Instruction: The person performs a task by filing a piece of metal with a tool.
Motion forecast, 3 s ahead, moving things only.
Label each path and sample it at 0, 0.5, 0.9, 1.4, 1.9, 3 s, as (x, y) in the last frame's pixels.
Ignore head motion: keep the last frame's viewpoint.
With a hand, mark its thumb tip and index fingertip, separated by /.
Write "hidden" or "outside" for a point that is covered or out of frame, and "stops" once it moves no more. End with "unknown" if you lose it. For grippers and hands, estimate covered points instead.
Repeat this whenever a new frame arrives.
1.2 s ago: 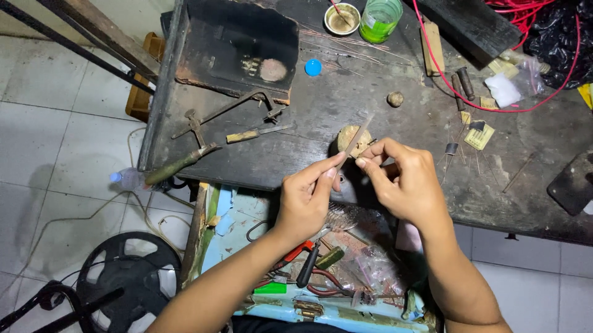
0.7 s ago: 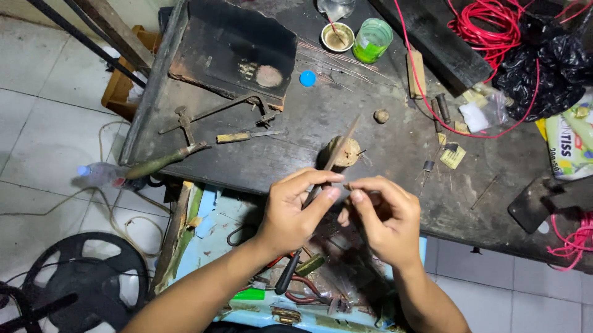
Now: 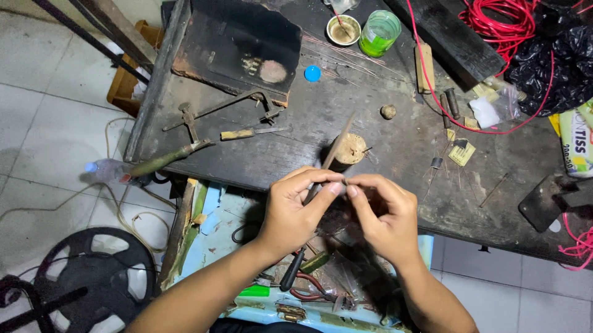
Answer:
flat metal file: (329, 159) (317, 184) (330, 176) (323, 185) (333, 166) (329, 158)
small metal piece: (345, 183) (349, 163) (350, 164) (350, 167) (348, 165) (337, 193)
left hand: (339, 185)/(341, 177) (305, 200)/(316, 181) (316, 191)/(330, 178) (307, 205)/(322, 191) (315, 187)/(332, 174) (329, 190)/(332, 183)
right hand: (351, 184)/(348, 181) (356, 167)/(356, 167) (356, 166)/(358, 165) (355, 174)/(353, 177) (356, 170)/(347, 172) (349, 197)/(333, 215)

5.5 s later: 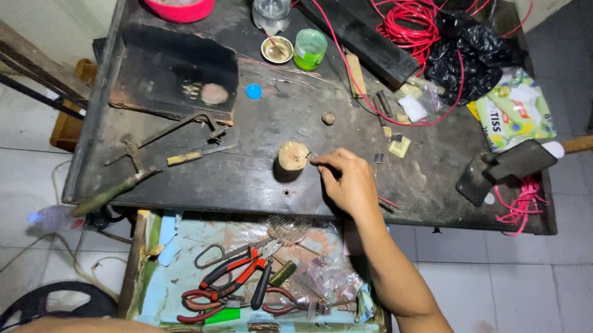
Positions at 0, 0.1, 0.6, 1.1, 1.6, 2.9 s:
flat metal file: hidden (401, 316) (270, 166) (260, 164) (267, 161) (267, 163)
small metal piece: (312, 163) (311, 164) (315, 166) (289, 190) (281, 188) (284, 184)
right hand: (320, 166)/(312, 161) (320, 166)/(311, 161) (323, 169)/(315, 163) (297, 190)/(289, 186) (289, 193)/(281, 189) (295, 185)/(294, 182)

